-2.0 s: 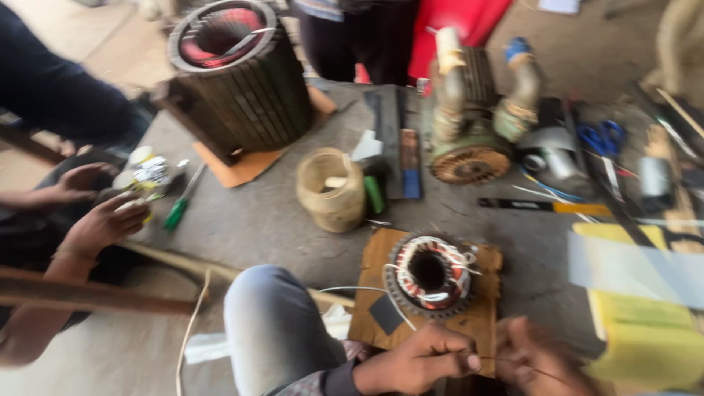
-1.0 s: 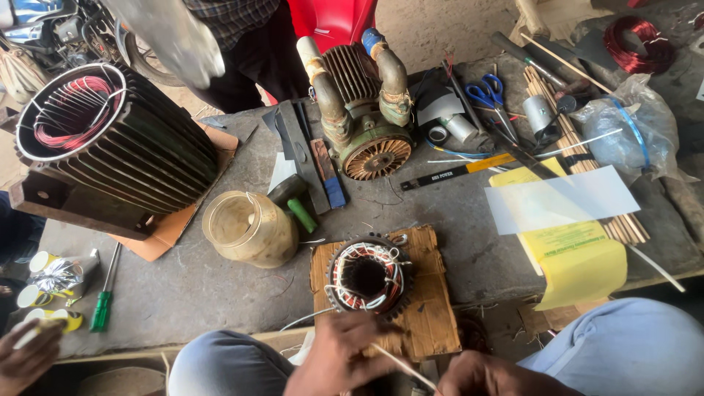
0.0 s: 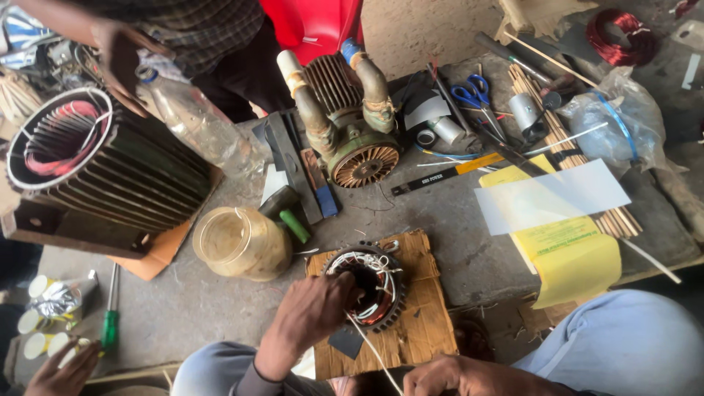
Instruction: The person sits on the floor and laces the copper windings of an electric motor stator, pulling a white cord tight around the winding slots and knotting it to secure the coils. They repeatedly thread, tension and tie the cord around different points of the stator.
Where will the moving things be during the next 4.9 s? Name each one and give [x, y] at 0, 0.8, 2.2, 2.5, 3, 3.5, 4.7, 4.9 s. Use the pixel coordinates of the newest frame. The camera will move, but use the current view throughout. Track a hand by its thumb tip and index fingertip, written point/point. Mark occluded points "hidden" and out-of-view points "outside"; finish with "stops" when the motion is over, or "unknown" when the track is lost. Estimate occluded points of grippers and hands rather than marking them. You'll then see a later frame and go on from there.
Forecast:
white lacing cord: [373, 352] [413, 295] [419, 309] [414, 304] [396, 317] [393, 329] [353, 351] [351, 362]
thin red wire needle: [426, 365] [439, 325] [452, 340] [442, 333] [437, 331] [394, 344] [363, 314] hidden
left hand: [358, 290]/[343, 294] [364, 286]/[342, 269] [363, 275]/[348, 271] [366, 278]/[348, 275] [349, 288]/[341, 286] [351, 296]/[338, 293] [327, 344]/[342, 314] [329, 374]/[343, 340]

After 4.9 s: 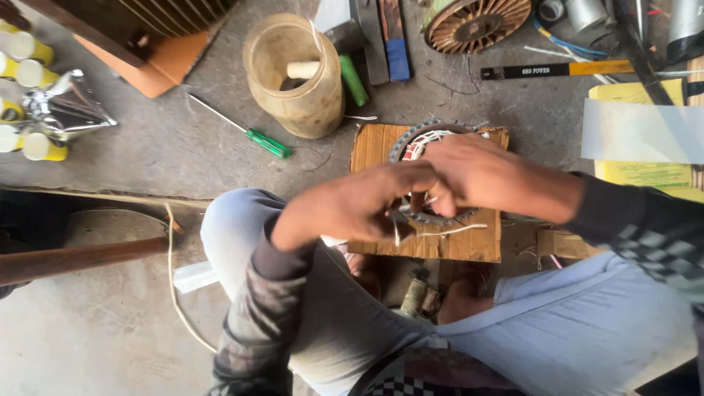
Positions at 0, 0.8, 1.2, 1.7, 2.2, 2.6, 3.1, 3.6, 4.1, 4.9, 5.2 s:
white lacing cord: [424, 233] [457, 171] [440, 191] [454, 156] [450, 195] [448, 198] [472, 196] [453, 192] [451, 162] stops
left hand: [416, 240]/[449, 208] [452, 297]/[448, 261] [440, 193]/[424, 183] [450, 218]/[441, 193] [449, 217]/[439, 193] [443, 216]/[441, 196] [441, 216]/[446, 200] [454, 238]/[451, 197] [462, 232]/[451, 199] [597, 171]/[561, 65] [546, 141]/[531, 65]
right hand: [433, 198]/[439, 187] [474, 43]/[458, 50] [447, 178]/[454, 169] [474, 106]/[480, 112] [465, 170]/[445, 167] [448, 165]/[448, 160] [487, 206]/[496, 218] [450, 171]/[473, 178] [441, 92]/[477, 120] [458, 124]/[460, 123] [454, 109]/[440, 95]

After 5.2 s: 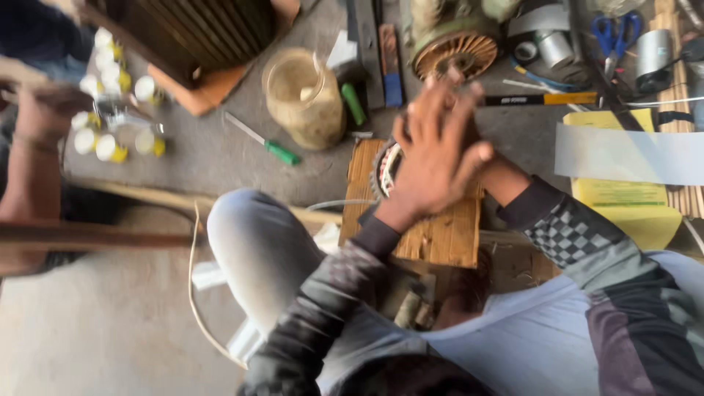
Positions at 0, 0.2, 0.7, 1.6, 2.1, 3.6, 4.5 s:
small motor stator with copper windings: [392, 168] [392, 168] [409, 181] [401, 171] stops
white lacing cord: [422, 169] [422, 169] [413, 175] [474, 172] [446, 164] [414, 194] [409, 199]
thin red wire needle: hidden hidden hidden [536, 281] [463, 247] [406, 244] [407, 248]
left hand: [486, 145]/[469, 85] [411, 152]/[374, 116] [399, 167]/[397, 126] [431, 112]/[422, 141] [440, 100]/[439, 132] [436, 117]/[421, 155] [408, 120]/[401, 151]
right hand: [415, 120]/[406, 110] [411, 96]/[432, 123] [418, 118]/[436, 148] [539, 312]/[533, 298] [445, 251]/[441, 244] [411, 249]/[413, 234] [414, 255]/[415, 237]

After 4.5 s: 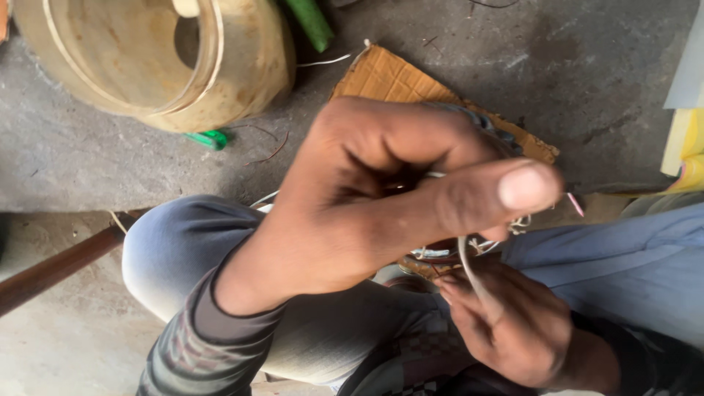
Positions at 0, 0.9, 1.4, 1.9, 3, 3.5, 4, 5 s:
white lacing cord: [466, 264] [525, 243] [534, 245] [525, 268] [476, 341] [508, 378] [504, 371] [560, 158]
thin red wire needle: [438, 273] [518, 300] [521, 304] [530, 321] [491, 284] [522, 352] [530, 320] [622, 338]
left hand: [520, 189]/[480, 241] [506, 178]/[468, 240] [509, 182]/[470, 249] [509, 185]/[475, 244] [450, 212]/[396, 252] [521, 294]/[501, 293] [524, 283]/[520, 275] [387, 164]/[431, 106]
right hand: [452, 289]/[456, 270] [469, 293]/[476, 278] [466, 295]/[469, 280] [454, 293]/[462, 278] [499, 327]/[511, 319] [501, 344]/[524, 350] [525, 348]/[542, 338] [599, 353]/[583, 329]

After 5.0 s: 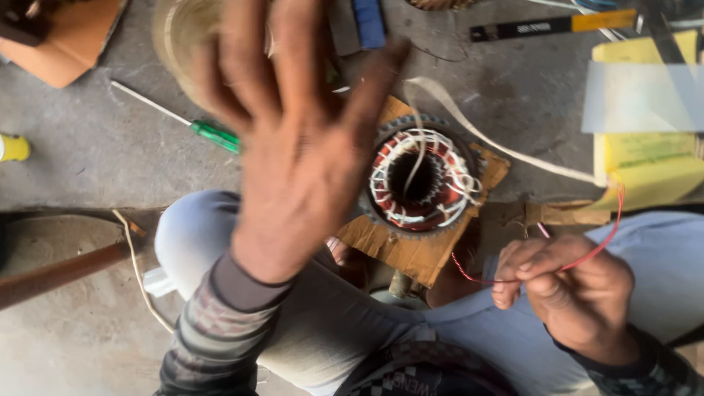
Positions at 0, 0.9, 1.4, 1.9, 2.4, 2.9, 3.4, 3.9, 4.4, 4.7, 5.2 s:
white lacing cord: [495, 143] [663, 237] [632, 234] [575, 276] [478, 222] [475, 202] [463, 222] [453, 226] [430, 242] [421, 227] [440, 165]
thin red wire needle: [556, 271] outside outside [587, 305] [506, 282] [468, 243] [481, 262] [425, 257] hidden hidden hidden
left hand: [377, 123]/[401, 78] outside [561, 331]/[609, 309] [462, 196]/[487, 187] [490, 154]/[457, 142] [493, 165]/[453, 148] [451, 167]/[425, 158] [448, 159]/[413, 155] [400, 185]/[390, 164] [421, 170]/[393, 156] [434, 178]/[403, 159]
right hand: [541, 285]/[529, 271] outside outside/[691, 340] [661, 392]/[673, 385] [486, 276]/[482, 264] [471, 249]/[464, 241] [445, 262]/[446, 246] [426, 273]/[432, 251] [430, 261]/[426, 250] [448, 265]/[437, 247] [420, 180]/[424, 178]

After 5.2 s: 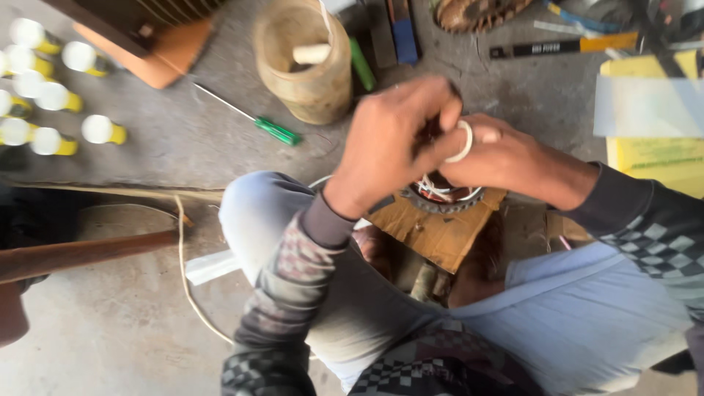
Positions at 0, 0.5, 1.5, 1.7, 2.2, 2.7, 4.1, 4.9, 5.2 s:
white lacing cord: [468, 141] [442, 209] [481, 116] [451, 155] [437, 178] [438, 179] [443, 180] [457, 185] [533, 214]
left hand: [464, 135]/[439, 119] [448, 212]/[418, 191] [438, 205]/[431, 175] [435, 205]/[431, 178] [426, 197]/[433, 176] [420, 199]/[434, 178] [426, 216]/[437, 171] [445, 209]/[453, 179] [462, 194]/[463, 189]
right hand: [449, 166]/[453, 163] [542, 4]/outside [536, 18]/outside [472, 126]/[456, 126] [456, 144]/[454, 143] [443, 152]/[451, 146] [478, 155]/[484, 170] [500, 202]/[486, 200] [606, 257]/[599, 243]

